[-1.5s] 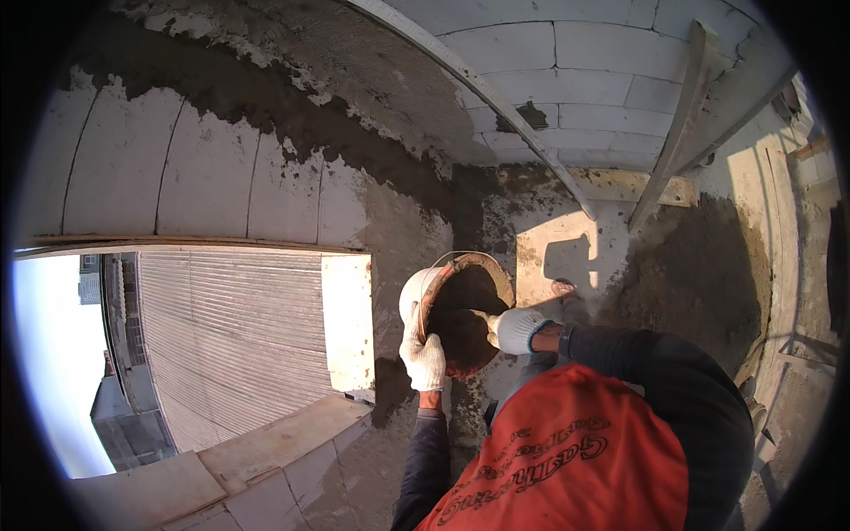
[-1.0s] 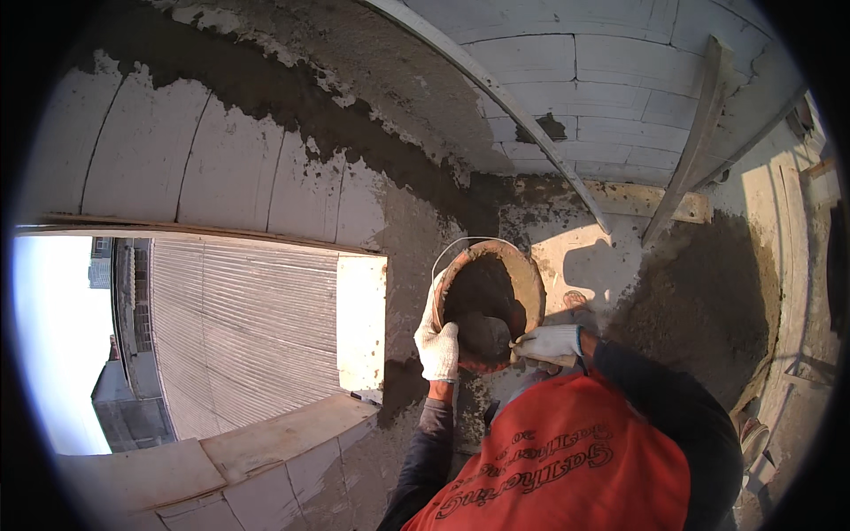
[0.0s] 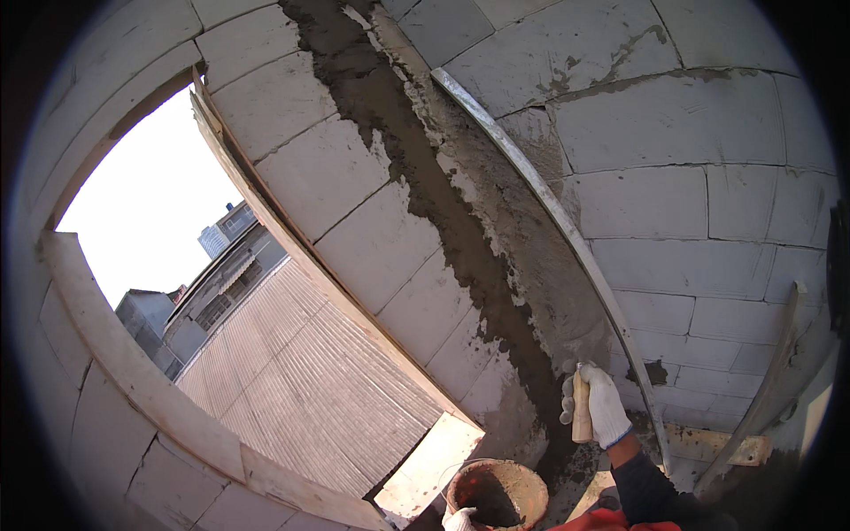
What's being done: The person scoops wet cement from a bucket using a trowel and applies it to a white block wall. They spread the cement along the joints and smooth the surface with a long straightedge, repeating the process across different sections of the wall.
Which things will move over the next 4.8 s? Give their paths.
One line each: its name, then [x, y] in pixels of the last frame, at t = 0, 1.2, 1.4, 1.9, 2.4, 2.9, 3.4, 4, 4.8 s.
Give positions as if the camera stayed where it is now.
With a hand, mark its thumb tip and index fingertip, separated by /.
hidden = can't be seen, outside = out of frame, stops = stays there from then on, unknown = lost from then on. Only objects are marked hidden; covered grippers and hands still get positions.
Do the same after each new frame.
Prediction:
cement-stained bucket with wire handle: [495, 496] hidden hidden hidden [508, 491] [516, 496] [483, 497] [506, 503] [537, 510]
wooden-handled trowel: [582, 372] outside outside [461, 251] [505, 401] [531, 515] [550, 294] outside hidden
left hand: [483, 513]/[467, 492] [478, 469]/[459, 457] [487, 448]/[466, 438] [495, 454]/[475, 443] [491, 502]/[472, 484] [484, 520]/[464, 499] [478, 518]/[461, 509] [489, 498]/[479, 497] outside/[501, 518]
right hand: [586, 371]/[571, 376] outside outside [501, 284]/[503, 277] [527, 505]/[530, 506] [543, 520]/[546, 529] [569, 308]/[550, 314] outside [564, 504]/[569, 501]

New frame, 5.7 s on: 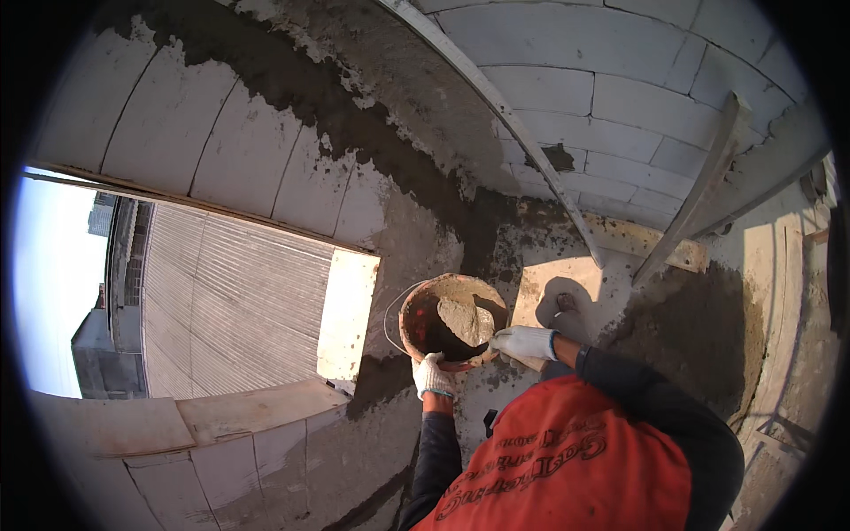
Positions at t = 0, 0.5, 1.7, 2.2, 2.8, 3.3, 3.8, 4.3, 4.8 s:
cement-stained bucket with wire handle: [452, 321] [437, 380] [489, 346] [487, 342] [477, 333] stops
wooden-handled trowel: [475, 327] [517, 92] [509, 348] stops
long aluminium straightedge: [510, 119] [510, 119] [510, 119] [510, 119] [510, 119] [387, 9] outside [192, 13] outside
left hand: [439, 355]/[425, 341] [436, 414]/[431, 412] [497, 381]/[496, 379] [488, 372]/[478, 381] [495, 410]/[487, 413] [434, 333]/[418, 338] [328, 294]/[310, 309] [278, 241]/[249, 262] [284, 236]/[259, 250]
right hand: [491, 341]/[490, 352] [480, 142]/[482, 133] [516, 360]/[528, 362] [533, 355]/[544, 351] [554, 162]/[561, 140] [500, 124]/[505, 97] [277, 22]/outside [209, 36]/[226, 10] outside

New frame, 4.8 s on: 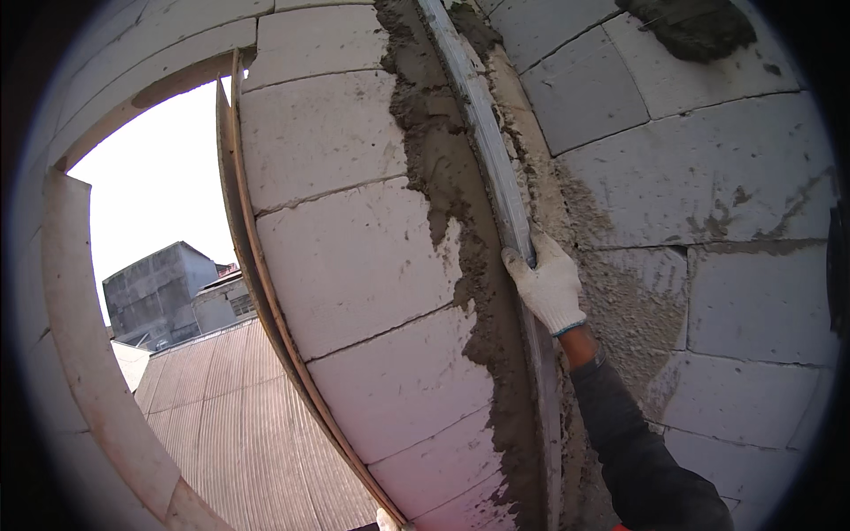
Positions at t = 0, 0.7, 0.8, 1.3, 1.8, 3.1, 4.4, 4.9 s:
long aluminium straightedge: [515, 239] [522, 258] [521, 248] [520, 243] [540, 429] [506, 237] [559, 400] [575, 410]
right hand: [508, 262]/[536, 240] [512, 294]/[538, 268] [512, 288]/[537, 263] [509, 264]/[537, 235] [501, 343]/[525, 312] [506, 254]/[531, 239] [517, 360]/[534, 335] [537, 390]/[554, 366]

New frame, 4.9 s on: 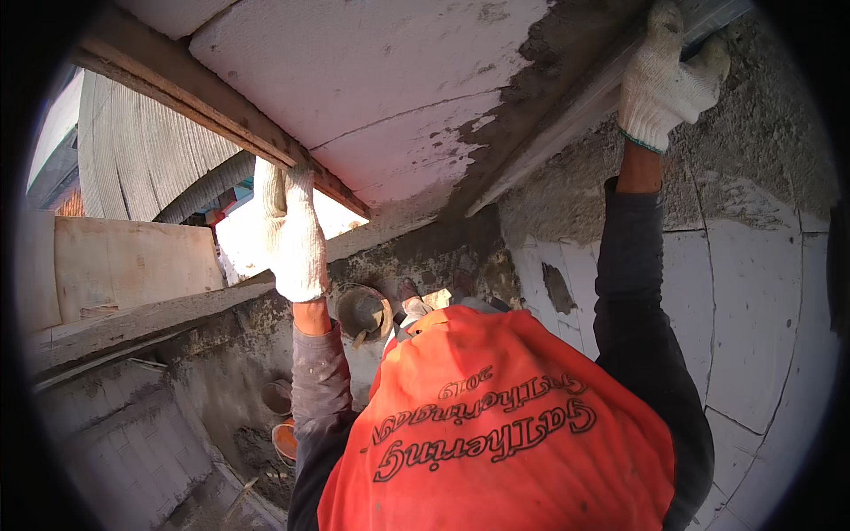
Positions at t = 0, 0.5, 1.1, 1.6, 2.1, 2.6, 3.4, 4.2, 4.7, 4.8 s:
long aluminium straightedge: [611, 82] [592, 97] [606, 87] [597, 83] [556, 139] [574, 131] [597, 120] [597, 117] [597, 124] [559, 112]
left hand: [301, 172]/[271, 150] [300, 173]/[277, 151] [297, 179]/[277, 158] [411, 234]/[404, 236] [482, 186]/[500, 180] [499, 177]/[521, 170] [514, 170]/[528, 169] [516, 172]/[527, 175] [511, 175]/[523, 177] [489, 168]/[498, 169]
right hand: [637, 20]/[676, 20] [614, 59]/[651, 55] [570, 83]/[608, 74] [550, 91]/[606, 87] [584, 80]/[633, 90] [597, 67]/[650, 83] [648, 45]/[686, 55] [630, 55]/[678, 60] [622, 59]/[681, 69] [583, 41]/[650, 43]

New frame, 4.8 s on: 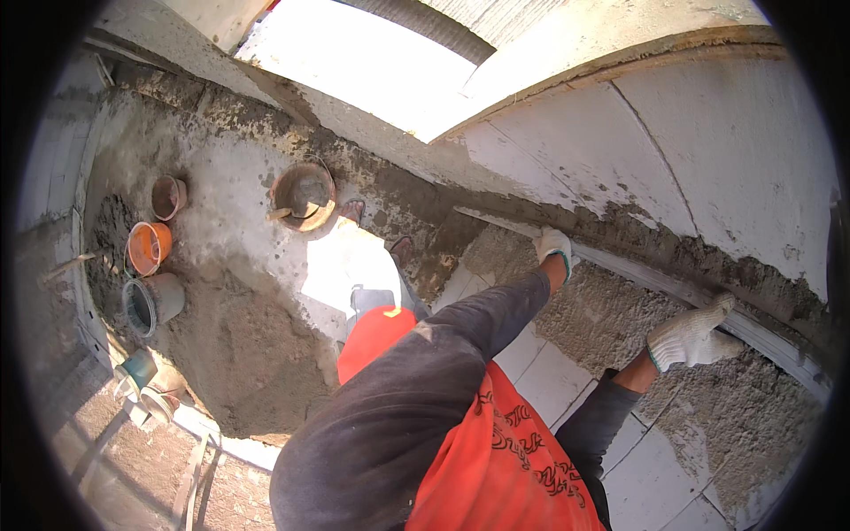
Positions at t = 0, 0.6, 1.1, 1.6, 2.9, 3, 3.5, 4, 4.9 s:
long aluminium straightedge: [651, 279] [658, 315] [684, 327] [695, 328] hidden hidden hidden [672, 301] [717, 336]
left hand: [550, 229]/[549, 235] [562, 253]/[553, 259] [574, 262]/[575, 271] [574, 257]/[568, 269] [669, 288]/[678, 322] [687, 312]/[696, 353] [658, 283]/[663, 307] [548, 233]/[547, 246] [588, 257]/[587, 271]
right hand: [734, 294]/[743, 338] [734, 336]/[735, 361] [763, 351]/[759, 387] [772, 360]/[766, 384] unknown

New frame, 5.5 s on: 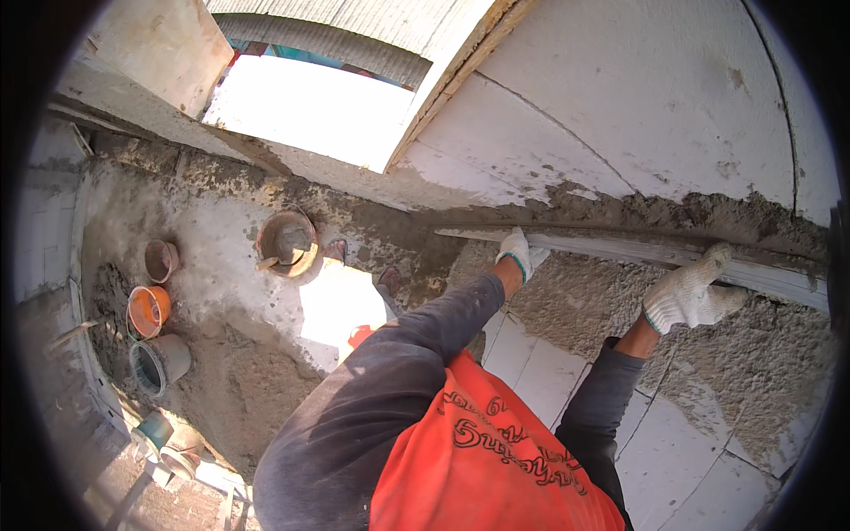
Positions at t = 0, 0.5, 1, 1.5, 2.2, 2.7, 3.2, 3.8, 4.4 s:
long aluminium straightedge: [651, 251] [628, 246] [628, 245] [623, 250] [716, 378] [707, 256] [326, 223] [277, 329] [246, 308]
left hand: [519, 229]/[528, 238] [510, 227]/[519, 235] [506, 228]/[519, 232] [501, 230]/[513, 234] [340, 264]/[336, 259] [181, 269]/[181, 273] [178, 279]/[164, 213] [259, 369]/[207, 298] [335, 338]/[313, 294]
right hand: [728, 248]/[739, 281] [710, 244]/[726, 280] [700, 242]/[721, 276] [696, 272]/[701, 269] [773, 395]/[777, 383] [582, 294]/[648, 300] [324, 241]/[361, 224] [383, 356]/[384, 354] [349, 397]/[345, 397]

